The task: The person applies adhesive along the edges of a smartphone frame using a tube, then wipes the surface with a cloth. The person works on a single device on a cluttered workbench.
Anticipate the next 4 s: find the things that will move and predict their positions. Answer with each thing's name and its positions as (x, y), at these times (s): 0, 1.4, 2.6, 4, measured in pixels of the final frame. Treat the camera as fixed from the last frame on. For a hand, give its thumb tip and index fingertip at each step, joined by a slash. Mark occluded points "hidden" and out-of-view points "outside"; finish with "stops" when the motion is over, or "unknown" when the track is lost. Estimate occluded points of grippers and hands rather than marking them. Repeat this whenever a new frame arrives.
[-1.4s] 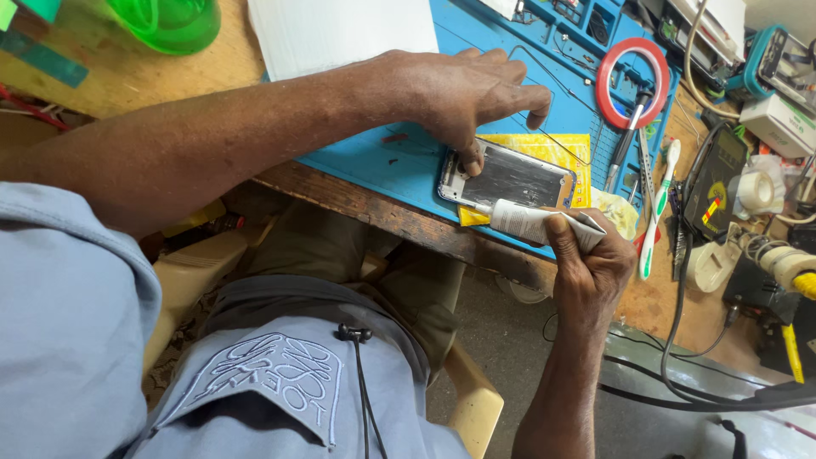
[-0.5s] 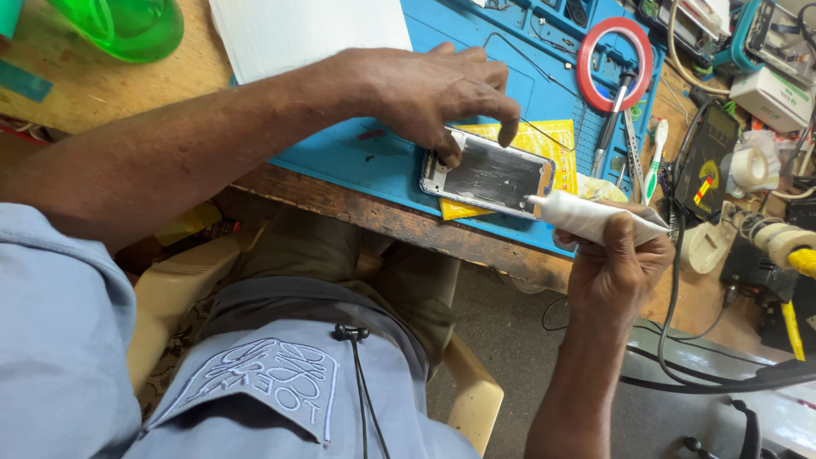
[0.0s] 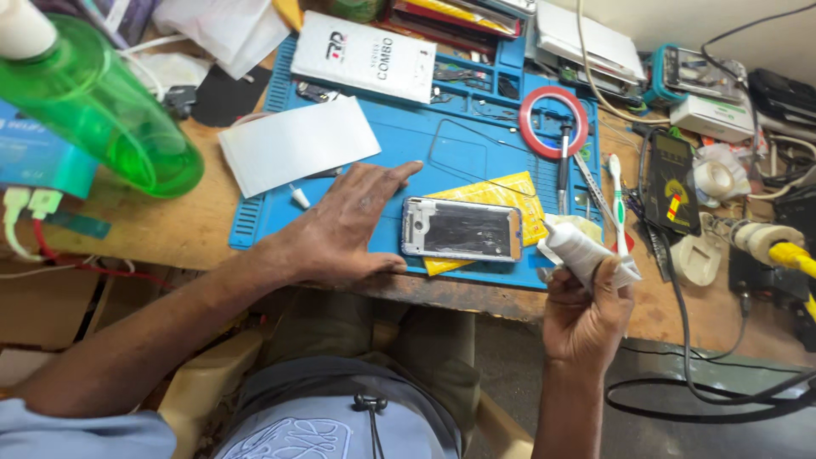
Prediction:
white adhesive tube: (584, 254) (468, 209) (461, 208) (482, 211)
left hand: (396, 266)/(416, 159) (390, 268)/(382, 147) (391, 259)/(388, 149) (391, 257)/(393, 152)
right hand: (622, 257)/(604, 241) (479, 198)/(478, 200) (473, 199)/(473, 199) (492, 202)/(496, 204)

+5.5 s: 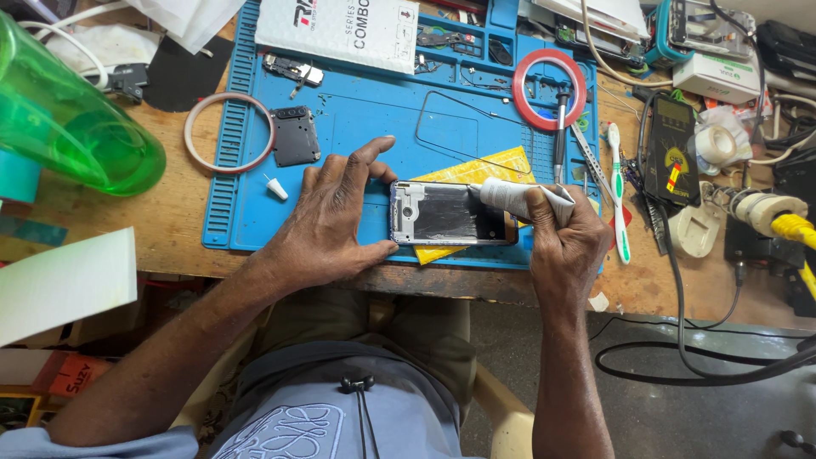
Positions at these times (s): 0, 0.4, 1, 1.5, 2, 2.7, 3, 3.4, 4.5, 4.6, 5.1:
white adhesive tube: (520, 199) (530, 201) (540, 202) (549, 204) (554, 208) (560, 220) (551, 223) (547, 224) (546, 233) stops
left hand: (387, 253)/(386, 141) (387, 252)/(388, 141) (387, 251)/(387, 140) (386, 249)/(393, 143) (390, 249)/(392, 143) (383, 252)/(398, 146) (388, 256)/(396, 148) (390, 256)/(397, 149) (393, 257)/(398, 158) stops
right hand: (531, 191)/(534, 194) (539, 193)/(541, 194) (551, 195)/(552, 196) (561, 196)/(559, 198) (566, 199)/(565, 203) (574, 218)/(569, 219) (563, 223)/(564, 221) (558, 224)/(560, 222) (554, 233)/(561, 232) stops

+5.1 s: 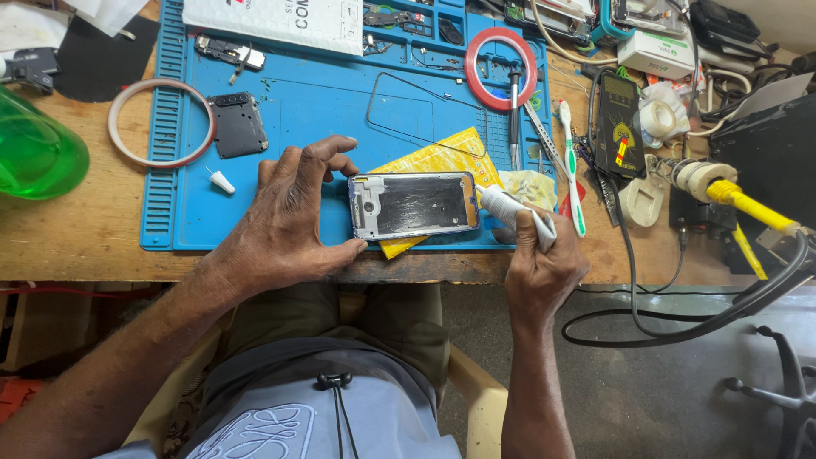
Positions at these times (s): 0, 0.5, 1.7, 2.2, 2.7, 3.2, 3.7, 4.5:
white adhesive tube: (514, 214) (607, 206) (521, 240) (517, 241) (512, 240) (509, 242) (510, 245) (510, 251)
left hand: (353, 250)/(350, 146) (357, 252)/(352, 147) (362, 253)/(355, 151) (364, 257)/(356, 152) (365, 255)/(356, 153) (365, 255)/(354, 160) (365, 251)/(353, 160) (372, 252)/(358, 173)
right hand: (523, 214)/(529, 214) (631, 211)/(619, 200) (534, 245)/(531, 239) (528, 247)/(527, 241) (521, 243)/(525, 241) (519, 245)/(524, 244) (518, 247)/(523, 247) (518, 249)/(524, 251)

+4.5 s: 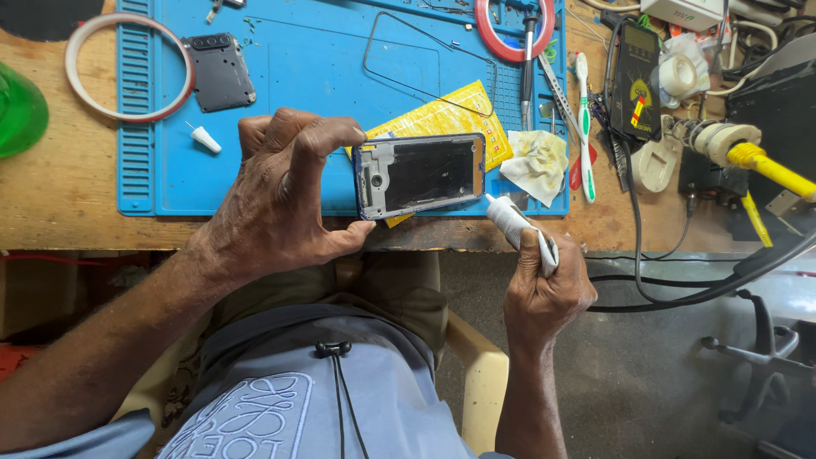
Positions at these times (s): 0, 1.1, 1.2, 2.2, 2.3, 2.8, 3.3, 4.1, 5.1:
white adhesive tube: (518, 229) (505, 234) (502, 235) (518, 196) (502, 188) (487, 178) (489, 180) (471, 183) (450, 199)
smartphone frame: (420, 175) (417, 179) (414, 182) (397, 136) (397, 135) (396, 136) (394, 137) (391, 138) (382, 143)
flat yellow packet: (435, 136) (435, 136) (435, 136) (382, 96) (371, 84) stops
left hand: (368, 230)/(354, 140) (374, 231)/(366, 166) (376, 237)/(369, 168) (363, 215)/(339, 153) (363, 217)/(340, 161) (363, 224)/(342, 168) (362, 225)/(344, 171) (366, 228)/(354, 181) (360, 227)/(351, 177)
right hand: (527, 228)/(533, 230) (515, 231)/(522, 238) (513, 232)/(520, 238) (530, 198)/(529, 191) (512, 188)/(518, 181) (494, 178)/(504, 172) (495, 181)/(504, 175) (473, 184)/(485, 179) (452, 203)/(464, 198)

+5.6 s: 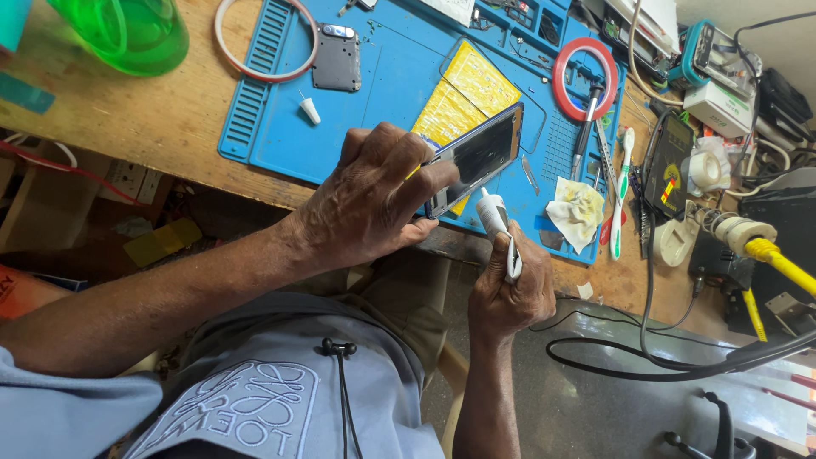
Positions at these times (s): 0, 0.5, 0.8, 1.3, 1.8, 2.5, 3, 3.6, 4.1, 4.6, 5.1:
white adhesive tube: (497, 229) (485, 238) (480, 242) (469, 251) (462, 257) (501, 229) (534, 227) (521, 218) (508, 213) stops
smartphone frame: (474, 157) (471, 159) (470, 157) (471, 156) (470, 155) (472, 155) (473, 152) (496, 168) stops
left hand: (434, 224)/(452, 176) (431, 224)/(451, 171) (429, 222)/(449, 168) (436, 224)/(452, 166) (435, 223)/(449, 163) (432, 211)/(452, 147) (444, 220)/(453, 126) (440, 199)/(462, 99) (433, 200)/(452, 103) stops
right hand: (502, 234)/(513, 230) (491, 243)/(500, 239) (487, 246)/(495, 240) (477, 254)/(485, 248) (470, 261)/(478, 258) (521, 226)/(519, 229) (559, 225)/(553, 218) (539, 214)/(532, 213) (520, 205)/(514, 205) (514, 205)/(512, 207) (518, 207)/(514, 214)

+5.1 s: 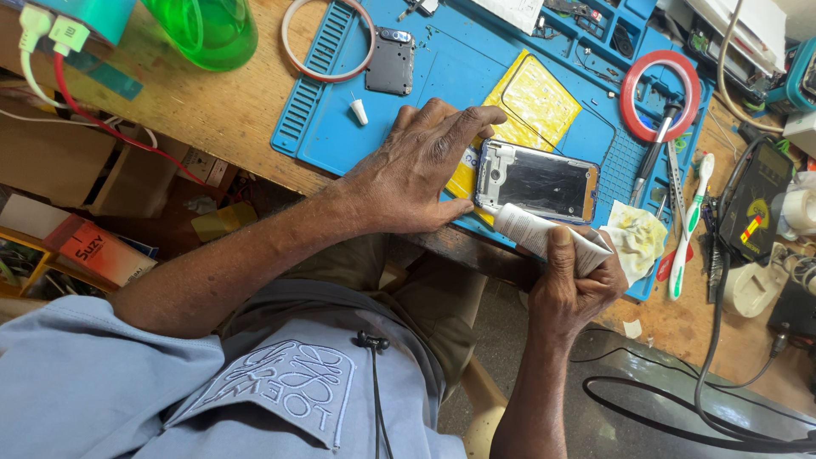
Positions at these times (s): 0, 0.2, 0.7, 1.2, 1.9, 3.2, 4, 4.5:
white adhesive tube: (546, 237) (551, 240) (570, 235) (605, 241) (543, 192) (535, 191) (638, 267) (617, 211)
left hand: (468, 210)/(501, 114) (468, 210)/(499, 111) (465, 217)/(499, 115) (445, 147)/(475, 86) (467, 222)/(491, 104) (468, 221)/(492, 100) (476, 177)/(491, 96) (489, 214)/(521, 94)
right hand: (559, 230)/(554, 236) (564, 232)/(559, 241) (593, 233)/(586, 236) (640, 247)/(627, 246) (557, 183)/(552, 184) (549, 183)/(546, 187) (677, 279)/(657, 267) (641, 208)/(628, 214)

